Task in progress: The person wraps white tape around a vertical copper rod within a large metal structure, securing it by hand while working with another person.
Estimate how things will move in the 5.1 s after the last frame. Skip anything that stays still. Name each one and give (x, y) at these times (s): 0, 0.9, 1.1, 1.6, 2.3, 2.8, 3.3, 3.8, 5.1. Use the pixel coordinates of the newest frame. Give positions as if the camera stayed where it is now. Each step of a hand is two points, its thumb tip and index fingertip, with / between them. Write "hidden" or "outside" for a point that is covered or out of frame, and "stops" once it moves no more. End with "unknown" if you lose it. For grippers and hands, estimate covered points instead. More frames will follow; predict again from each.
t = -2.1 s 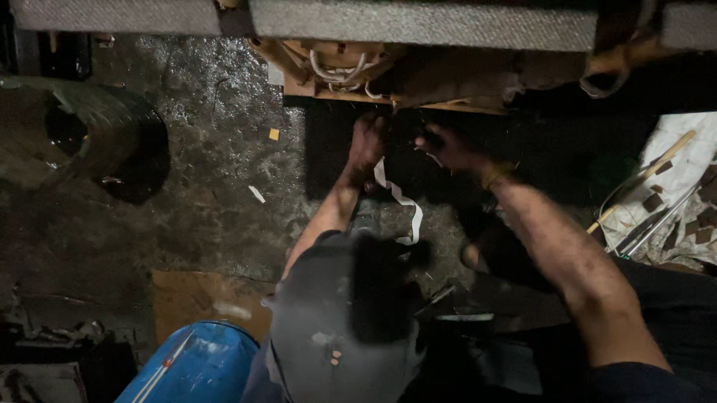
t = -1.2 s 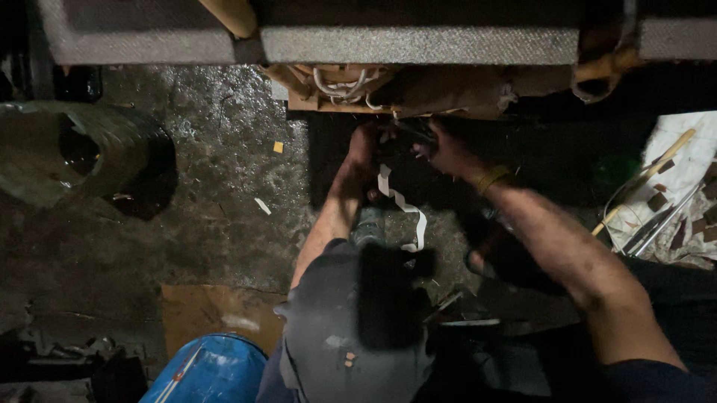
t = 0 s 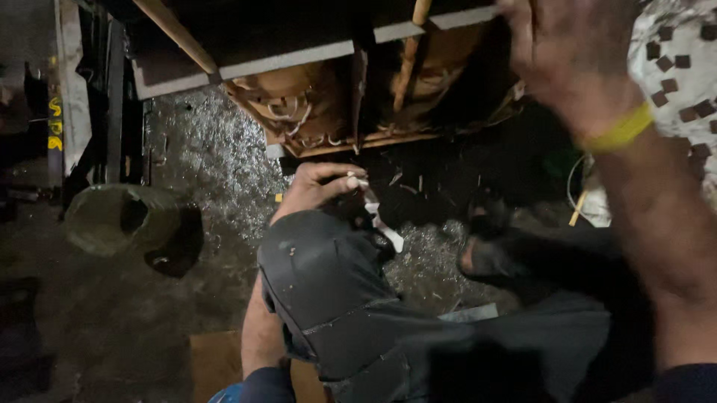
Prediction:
white cloth tape strip: (373, 213) (380, 204) (379, 210) (380, 160) (372, 194) (371, 159) (374, 201) (361, 159) (352, 160)
left hand: (356, 184)/(361, 172) (375, 160)/(374, 145) (383, 158)/(377, 156) (344, 155)/(346, 151) (325, 133)/(335, 135) (339, 142)/(341, 134) (361, 165)/(362, 163) (369, 164)/(360, 147) (361, 164)/(358, 164)
right hand: (499, 17)/(503, 16) (377, 157)/(376, 152) (375, 163)/(375, 156) (385, 162)/(388, 153) (368, 164)/(362, 169) (370, 187)/(380, 164) (361, 180)/(365, 172) (361, 177)/(362, 168) (373, 150)/(365, 141)

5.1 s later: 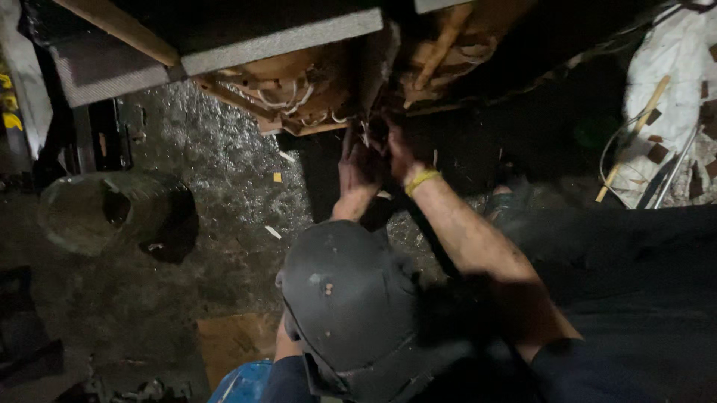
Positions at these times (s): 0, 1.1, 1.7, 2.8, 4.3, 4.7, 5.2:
white cloth tape strip: (367, 140) (360, 128) (363, 135) (371, 174) (362, 169) (367, 172) (371, 180)
left hand: (380, 149)/(376, 149) (379, 155)/(371, 140) (371, 161)/(361, 148) (363, 143)/(365, 138) (349, 132)/(355, 125) (367, 142)/(374, 135) (362, 155)/(367, 134)
right hand: (390, 124)/(379, 113) (353, 123)/(358, 125) (366, 139)/(364, 135) (373, 132)/(364, 137) (385, 145)/(383, 140) (373, 157)/(372, 144) (383, 155)/(372, 139)

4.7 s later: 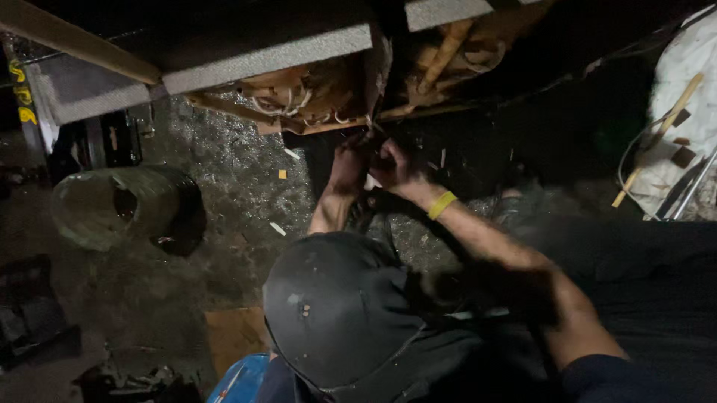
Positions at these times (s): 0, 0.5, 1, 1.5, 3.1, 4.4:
white cloth tape strip: (371, 177) (376, 184) (369, 134) (374, 138) (390, 194) (377, 185)
left hand: (371, 146)/(379, 139) (366, 159)/(372, 138) (371, 164)/(375, 149) (363, 155)/(358, 142) (354, 154)/(353, 141) (370, 145)/(370, 134)
right hand: (378, 162)/(376, 148) (389, 157)/(378, 141) (374, 142)/(369, 132) (391, 138)/(389, 133) unknown

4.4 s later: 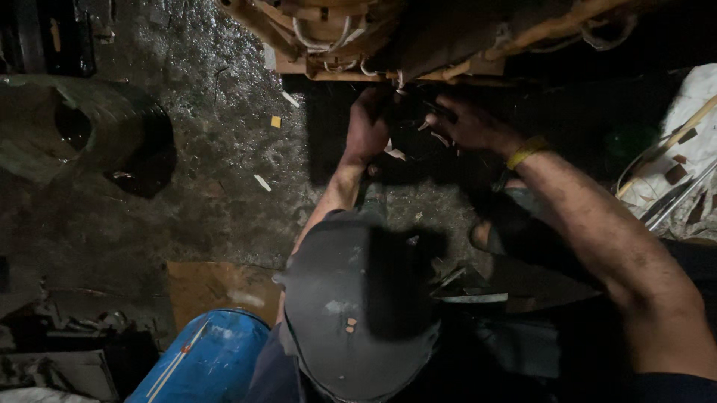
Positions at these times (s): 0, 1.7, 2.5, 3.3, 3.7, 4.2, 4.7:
white cloth tape strip: (392, 149) (449, 174) (503, 57) (496, 66) (482, 115) (481, 109) (491, 126)
left hand: (395, 102)/(395, 89) (439, 177)/(446, 163) (439, 112)/(440, 94) (457, 89)/(464, 67) (468, 60)/(473, 53) (447, 67)/(452, 51) (406, 136)/(415, 112)
right hand: (428, 117)/(434, 99) outside (516, 78)/(516, 67) (510, 69)/(511, 56) (516, 39)/(513, 31) (494, 40)/(491, 42) (503, 67)/(499, 58)

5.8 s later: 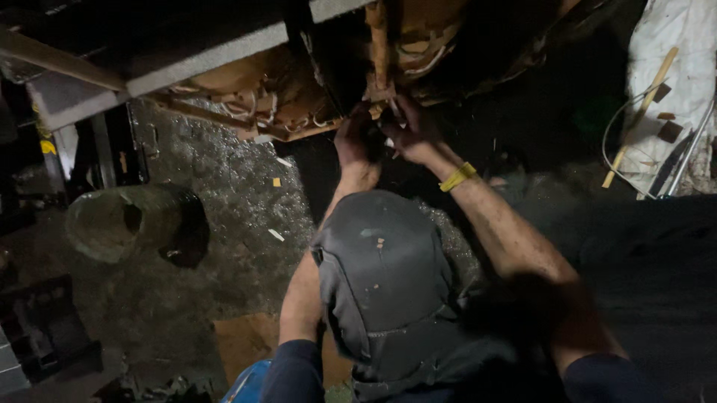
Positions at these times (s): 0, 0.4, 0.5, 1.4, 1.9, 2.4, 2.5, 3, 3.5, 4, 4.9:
white cloth tape strip: (393, 114) (395, 116) (389, 117) (389, 127) (389, 113) (390, 125) (391, 131) (393, 128) (390, 114) (390, 114) (397, 122)
left hand: (362, 114)/(367, 101) (366, 112)/(374, 106) (364, 112)/(373, 106) (387, 132)/(384, 122) (373, 126)/(364, 91) (372, 151)/(365, 146) (371, 156)/(367, 148) (363, 145)/(372, 138) (396, 146)/(395, 138) (404, 158)/(396, 132) (387, 174)/(395, 148)
right hand: (384, 127)/(386, 94) (389, 125)/(380, 102) (391, 123)/(387, 102) (406, 136)/(405, 112) (401, 99)/(397, 79) (396, 155)/(395, 153) (393, 153)/(392, 149) (392, 151)/(384, 160) (400, 105)/(393, 101) (383, 99)/(390, 90) (393, 107)/(401, 97)

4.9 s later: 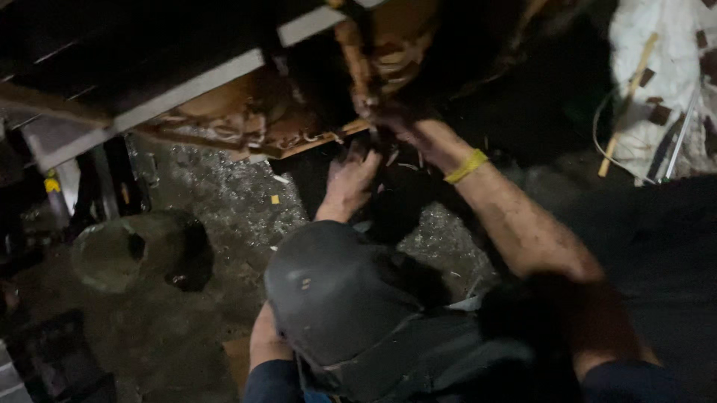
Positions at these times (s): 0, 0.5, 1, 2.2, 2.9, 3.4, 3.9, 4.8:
white cloth tape strip: (373, 129) (360, 121) (366, 158) (367, 126) (366, 166) (359, 173) (358, 119) (356, 117)
left hand: (371, 181)/(375, 155) (346, 152)/(341, 135) (352, 140)/(347, 127) (361, 141)/(356, 124) (348, 133)/(357, 128) (359, 139)/(362, 124) (358, 181)/(354, 145) (350, 130)/(358, 121)
right hand: (366, 115)/(374, 103) (386, 129)/(388, 112) (388, 145)/(385, 131) (385, 119)/(384, 108) (377, 134)/(379, 128) (361, 156)/(364, 137) (357, 143)/(370, 114) (358, 132)/(359, 119)

